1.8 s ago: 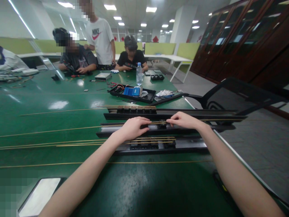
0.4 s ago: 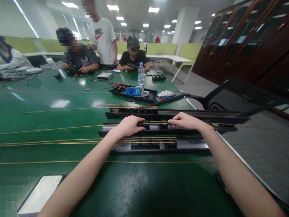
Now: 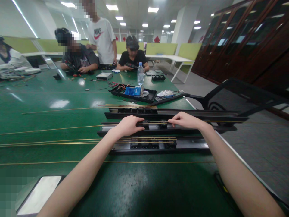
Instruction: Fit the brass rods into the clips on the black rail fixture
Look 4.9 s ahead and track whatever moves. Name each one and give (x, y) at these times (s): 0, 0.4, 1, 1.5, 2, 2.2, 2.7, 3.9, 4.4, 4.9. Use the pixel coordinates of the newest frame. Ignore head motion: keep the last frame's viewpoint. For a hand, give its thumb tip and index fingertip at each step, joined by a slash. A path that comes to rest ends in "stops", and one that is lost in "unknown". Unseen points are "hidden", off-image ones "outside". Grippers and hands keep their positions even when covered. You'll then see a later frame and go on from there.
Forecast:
long thin brass rod: (213, 122) (214, 123) (214, 122) (215, 122) (218, 122) (219, 122) (218, 126) (204, 124) (197, 125) (198, 123)
right hand: (168, 121)/(176, 128) (168, 121)/(176, 128) (169, 121)/(177, 128) (170, 121)/(177, 128) (171, 121)/(178, 128) (171, 121)/(178, 128) (172, 121)/(178, 129) (169, 123)/(176, 129) (168, 122)/(172, 129) (167, 123)/(166, 123)

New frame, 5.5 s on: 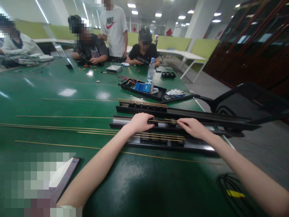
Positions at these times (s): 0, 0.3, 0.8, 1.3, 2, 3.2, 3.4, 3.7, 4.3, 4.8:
long thin brass rod: (219, 130) (222, 127) (224, 123) (226, 124) (226, 125) (228, 136) stops
right hand: (178, 123)/(175, 124) (179, 123)/(177, 125) (179, 122)/(180, 125) (179, 122)/(180, 125) (180, 123)/(181, 126) (181, 123)/(180, 126) (181, 122)/(179, 126) (181, 120)/(178, 123) (180, 120)/(180, 127) (180, 121)/(179, 127)

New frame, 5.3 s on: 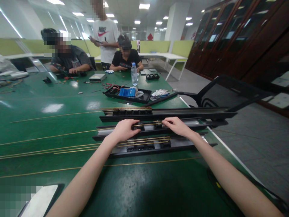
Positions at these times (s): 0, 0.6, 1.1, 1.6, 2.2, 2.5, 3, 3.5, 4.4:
long thin brass rod: (206, 128) (206, 128) (207, 128) (205, 127) (192, 128) (192, 128) (192, 128) (195, 128) (196, 128)

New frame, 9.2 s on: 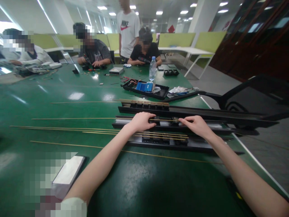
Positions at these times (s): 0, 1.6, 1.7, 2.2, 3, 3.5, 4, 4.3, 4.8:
long thin brass rod: (222, 130) (228, 131) (228, 131) (228, 131) (228, 129) stops
right hand: (180, 120)/(182, 126) (180, 120)/(183, 128) (180, 120)/(183, 128) (180, 120)/(184, 128) (181, 120)/(186, 127) (182, 120)/(187, 127) stops

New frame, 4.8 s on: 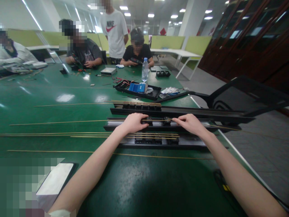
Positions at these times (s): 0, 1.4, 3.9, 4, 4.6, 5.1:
long thin brass rod: (215, 127) (231, 130) (107, 158) (111, 154) (140, 152) (139, 153)
right hand: (173, 119)/(179, 127) (176, 115)/(182, 125) (201, 165)/(200, 158) (204, 164)/(199, 157) (205, 160)/(199, 157) (194, 162)/(189, 156)

